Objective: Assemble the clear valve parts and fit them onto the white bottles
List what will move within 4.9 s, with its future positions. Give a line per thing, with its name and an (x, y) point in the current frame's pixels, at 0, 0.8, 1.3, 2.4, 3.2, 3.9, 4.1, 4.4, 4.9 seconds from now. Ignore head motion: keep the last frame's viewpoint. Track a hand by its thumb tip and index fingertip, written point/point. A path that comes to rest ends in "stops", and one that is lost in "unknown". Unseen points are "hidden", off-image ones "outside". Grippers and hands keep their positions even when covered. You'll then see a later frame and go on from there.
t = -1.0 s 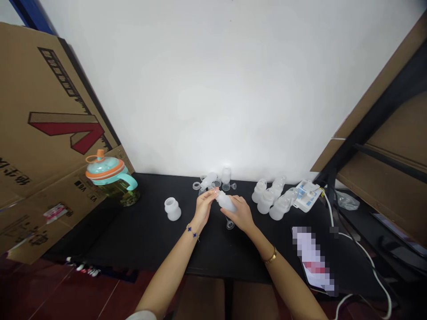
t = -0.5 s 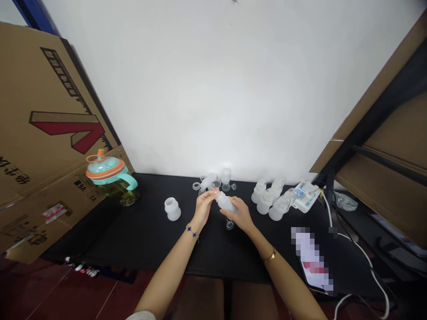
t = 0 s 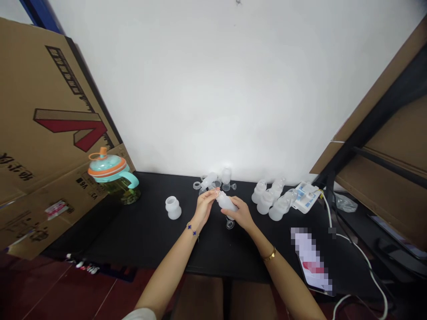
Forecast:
clear plastic cap: hidden hidden hidden hidden (218, 199) (217, 196) (215, 191) (211, 187) (209, 187)
left hand: (218, 193)/(218, 194) (218, 194)/(218, 195) (219, 194)/(219, 192) (218, 193)/(215, 186) (219, 199)/(219, 190) (217, 195)/(215, 189) (213, 189)/(210, 185) (207, 186)/(207, 185) (204, 184)/(206, 186)
right hand: (221, 209)/(223, 200) (222, 209)/(222, 202) (223, 208)/(224, 199) (228, 201)/(230, 195) (227, 201)/(229, 196) (226, 203)/(228, 197) (225, 203)/(228, 197) (224, 206)/(226, 199) (222, 210)/(225, 200)

